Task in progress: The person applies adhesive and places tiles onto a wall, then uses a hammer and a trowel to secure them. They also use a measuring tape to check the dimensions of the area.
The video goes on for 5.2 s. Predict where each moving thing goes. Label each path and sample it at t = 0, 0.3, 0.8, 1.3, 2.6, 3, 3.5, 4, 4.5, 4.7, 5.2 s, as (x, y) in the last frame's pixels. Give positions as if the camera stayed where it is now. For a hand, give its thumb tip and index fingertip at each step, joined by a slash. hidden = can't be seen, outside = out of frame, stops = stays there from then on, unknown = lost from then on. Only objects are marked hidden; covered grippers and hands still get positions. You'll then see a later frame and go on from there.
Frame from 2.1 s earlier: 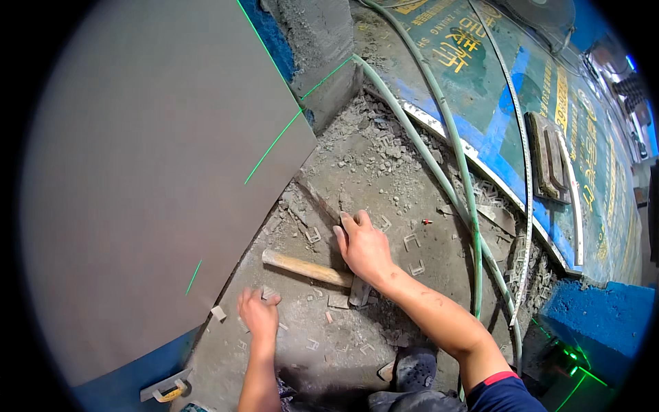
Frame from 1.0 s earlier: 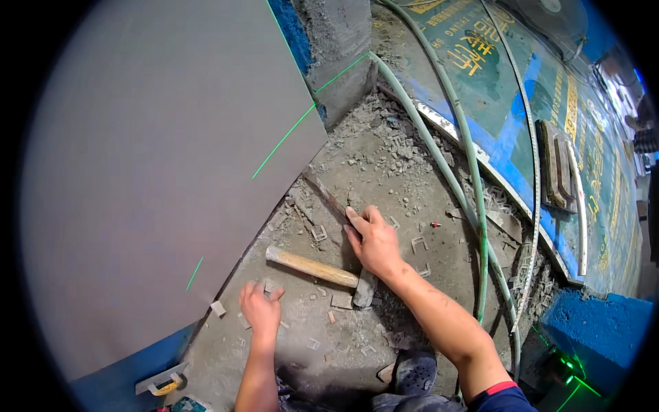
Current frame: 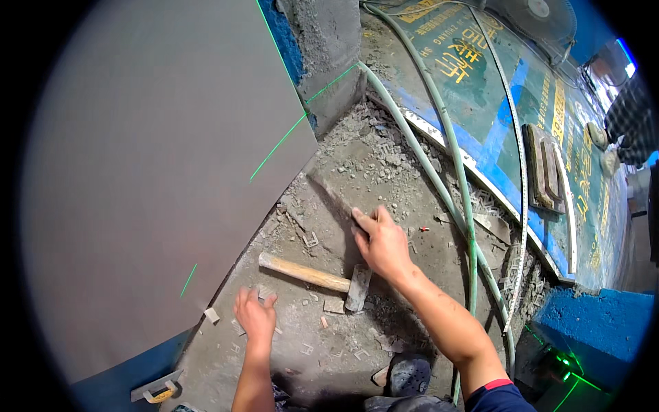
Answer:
steel chisel: (342, 205) (340, 195) (341, 193) (336, 196) (332, 198) (334, 199) (334, 199) (341, 188) (322, 208) (314, 223) (321, 215)
right hand: (357, 232)/(354, 213) (359, 214)/(357, 197) (358, 217)/(355, 200) (355, 218)/(351, 202) (348, 219)/(345, 206) (348, 219)/(346, 204) (348, 217)/(347, 205) (343, 219)/(347, 196) (328, 235)/(329, 213) (328, 244)/(331, 218) (333, 243)/(334, 221)

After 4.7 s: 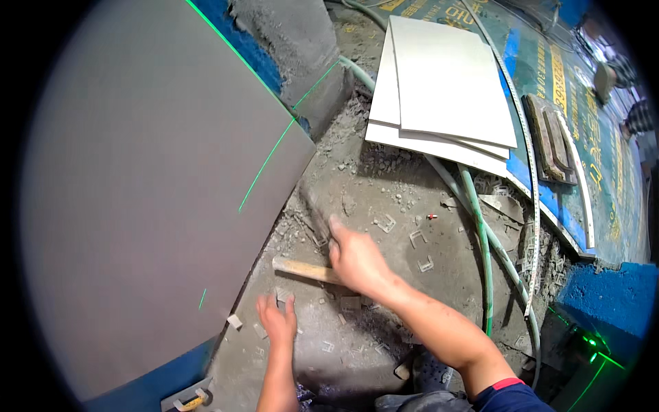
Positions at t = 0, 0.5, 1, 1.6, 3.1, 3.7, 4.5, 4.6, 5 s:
steel chisel: (321, 222) (328, 214) (329, 208) (346, 215) (339, 210) stops
left hand: (291, 301)/(273, 294) (290, 301)/(274, 294) (290, 301)/(273, 294) (287, 301)/(271, 294) (386, 249)/(369, 234) (388, 248)/(372, 233) stops
right hand: (337, 242)/(338, 216) (342, 241)/(341, 218) (347, 223)/(343, 208) (397, 204)/(399, 200) (323, 166)/(327, 178) (321, 165)/(333, 170) (315, 175)/(326, 164) (314, 175)/(325, 165) (316, 171)/(331, 161)

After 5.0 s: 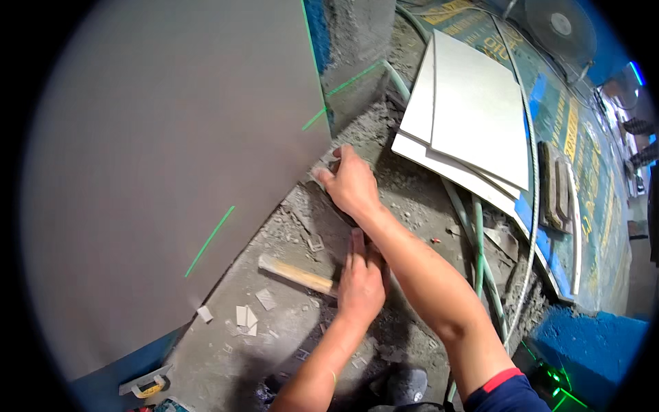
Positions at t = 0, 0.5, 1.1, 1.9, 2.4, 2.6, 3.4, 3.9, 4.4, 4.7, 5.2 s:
steel chisel: (345, 217) (343, 218) (344, 218) (346, 216) (345, 217) (345, 217) (345, 217) (344, 220) (324, 208) hidden hidden
clear plastic tile spacer clip: hidden hidden (347, 175) (325, 166) (325, 165) (324, 165) (324, 164) (324, 167) (309, 162) hidden hidden
left hand: (382, 267)/(370, 241) (389, 263)/(370, 246) (389, 264)/(372, 246) (387, 264)/(377, 246) (389, 263)/(375, 245) (388, 263)/(374, 244) (392, 262)/(375, 247) (381, 270)/(367, 246) (366, 259)/(360, 240) (370, 245)/(356, 226) (359, 229)/(353, 215)
right hand: (326, 170)/(343, 162) (395, 245)/(399, 230) (351, 170)/(351, 169) (333, 157)/(336, 166) (334, 160)/(336, 158) (334, 159)/(336, 156) (333, 162)/(337, 156) (327, 176)/(334, 161) (321, 168)/(329, 150) (321, 181)/(330, 168) (319, 165)/(326, 152)

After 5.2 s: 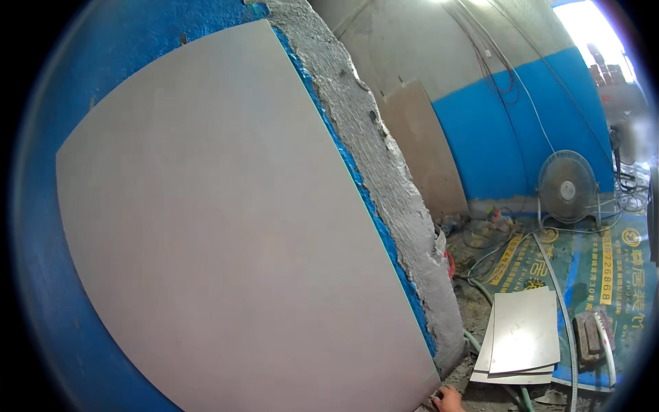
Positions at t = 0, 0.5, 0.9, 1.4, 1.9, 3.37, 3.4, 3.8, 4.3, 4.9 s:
right hand: (434, 396)/(439, 389) (432, 397)/(439, 388) (433, 401)/(439, 391) (439, 399)/(445, 390) (448, 394)/(447, 394) (440, 394)/(444, 387) stops

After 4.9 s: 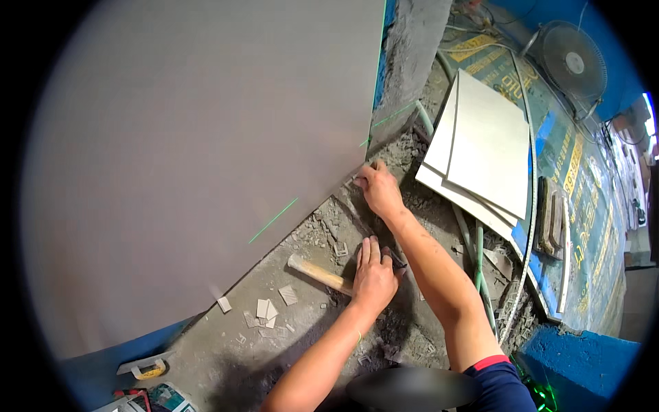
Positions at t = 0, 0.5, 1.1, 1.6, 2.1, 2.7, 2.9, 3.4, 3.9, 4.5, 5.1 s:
steel chisel: (366, 230) (366, 236) (410, 284) stops
measuring tape strip: (536, 185) (536, 185) (536, 185) (536, 185) (536, 185) (536, 185) (544, 193) (287, 129) outside (95, 342) (106, 328)
left hand: (398, 270)/(384, 248) (381, 322)/(369, 302) (270, 334)/(267, 313) (224, 316)/(216, 300) (203, 326)/(201, 323) (230, 349)/(226, 342) (245, 359)/(239, 351) outside/(218, 385) outside (102, 325)/(111, 324) (116, 316)/(122, 314)
right hand: (360, 180)/(363, 176) (378, 253)/(384, 247) (422, 299)/(422, 286) (404, 297)/(416, 281) (373, 339)/(381, 326) (500, 305)/(518, 300) (508, 304)/(499, 309) (364, 366)/(370, 355) (311, 377)/(310, 370) (369, 382)/(368, 380) (367, 378)/(367, 375)

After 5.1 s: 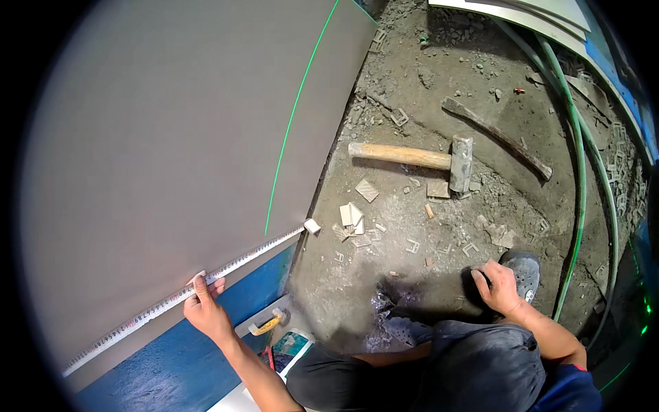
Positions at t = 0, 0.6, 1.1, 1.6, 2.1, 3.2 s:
measuring tape strip: (188, 290) (189, 298) (192, 293) (194, 296) (187, 317) hidden
left hand: (195, 275)/(205, 273) (195, 280)/(215, 293) (195, 278)/(216, 291) (196, 280)/(216, 293) (207, 296)/(223, 304) (347, 257)/(346, 249)
right hand: (476, 275)/(476, 271) (476, 271)/(477, 270) (475, 267)/(476, 265) (475, 265)/(478, 265) (460, 270)/(472, 270) (591, 161)/(585, 166)

